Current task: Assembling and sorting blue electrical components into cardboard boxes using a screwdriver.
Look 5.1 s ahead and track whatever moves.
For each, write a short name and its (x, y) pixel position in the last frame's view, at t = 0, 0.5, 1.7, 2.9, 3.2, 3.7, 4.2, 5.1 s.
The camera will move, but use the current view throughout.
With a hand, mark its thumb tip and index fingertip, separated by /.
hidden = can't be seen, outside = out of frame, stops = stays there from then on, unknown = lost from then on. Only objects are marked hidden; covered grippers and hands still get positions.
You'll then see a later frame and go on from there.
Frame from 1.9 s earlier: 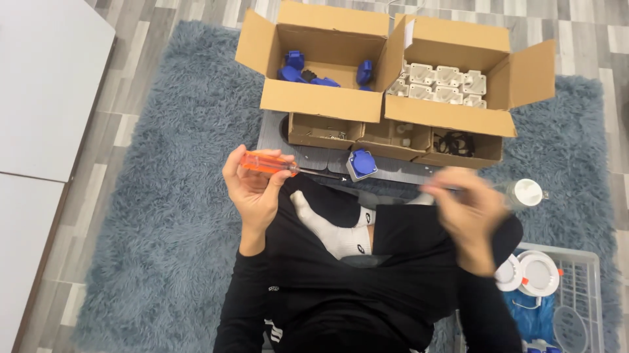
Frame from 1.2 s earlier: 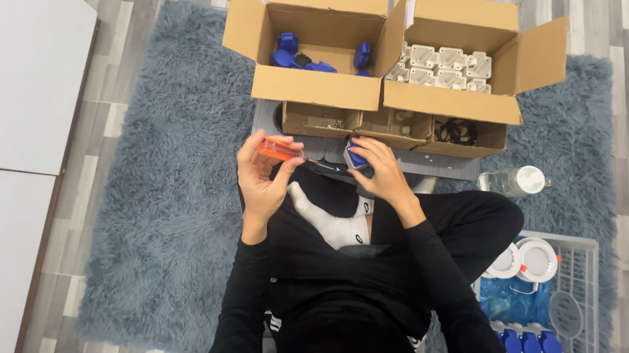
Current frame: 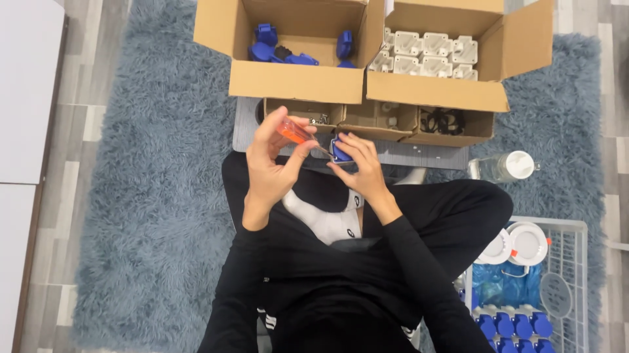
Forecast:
orange-handled screwdriver: (301, 136) (326, 142) (337, 149) stops
left hand: (315, 142)/(284, 104) (343, 148)/(332, 116) (347, 157)/(349, 130) (346, 157)/(352, 133) (342, 156)/(353, 132) (342, 153)/(354, 127) (347, 157)/(359, 133) (353, 157)/(353, 127)

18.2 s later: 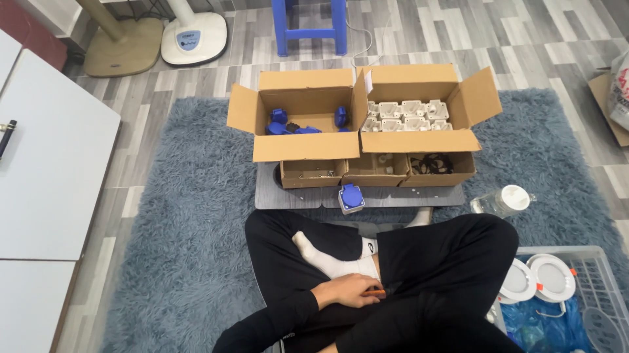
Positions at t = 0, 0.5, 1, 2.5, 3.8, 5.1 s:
orange-handled screwdriver: (374, 292) (375, 295) (370, 296) (361, 299) stops
white socket box with blue lid: (351, 198) (351, 198) (351, 198) (341, 248) (350, 256) (359, 261)
left hand: (374, 301)/(378, 292) (376, 304)/(381, 295) (371, 302)/(371, 290) (351, 262)/(340, 228) (346, 264)/(347, 244) (355, 275)/(354, 249)

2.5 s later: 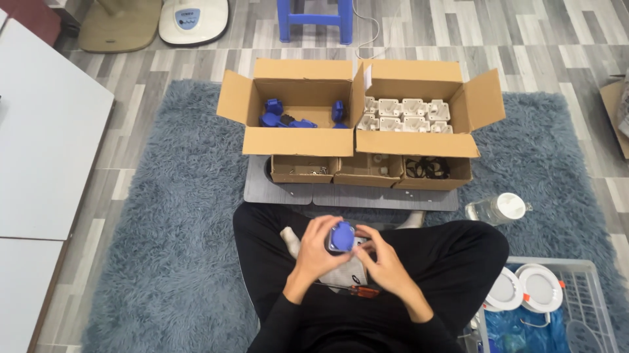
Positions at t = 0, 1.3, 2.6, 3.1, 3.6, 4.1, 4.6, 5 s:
white socket box with blue lid: (341, 238) (351, 247) (359, 252) (357, 244) stops
left hand: (351, 253)/(341, 219) (346, 255)/(348, 235) (354, 266)/(355, 240) (353, 258)/(352, 230) (353, 259)/(350, 229) (354, 262)/(349, 229) (350, 253)/(349, 226) (353, 261)/(349, 226)
right hand: (355, 250)/(357, 226) (354, 262)/(354, 231) (370, 242)/(359, 235) (359, 259)/(357, 232) (359, 250)/(359, 232) (363, 244)/(362, 226) (354, 255)/(359, 227) (360, 250)/(361, 231)

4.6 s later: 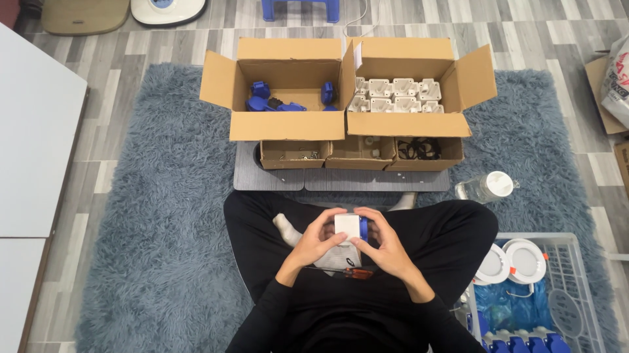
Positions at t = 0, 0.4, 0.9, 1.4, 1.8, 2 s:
left hand: (347, 238)/(345, 211) (350, 246)/(345, 211) (354, 247)/(351, 214) (339, 225)/(349, 214) (350, 242)/(346, 208) (352, 251)/(347, 210)
right hand: (351, 240)/(355, 212) (357, 235)/(357, 215) (361, 230)/(359, 211) (353, 246)/(355, 217) (357, 237)/(359, 208) (360, 230)/(358, 210)

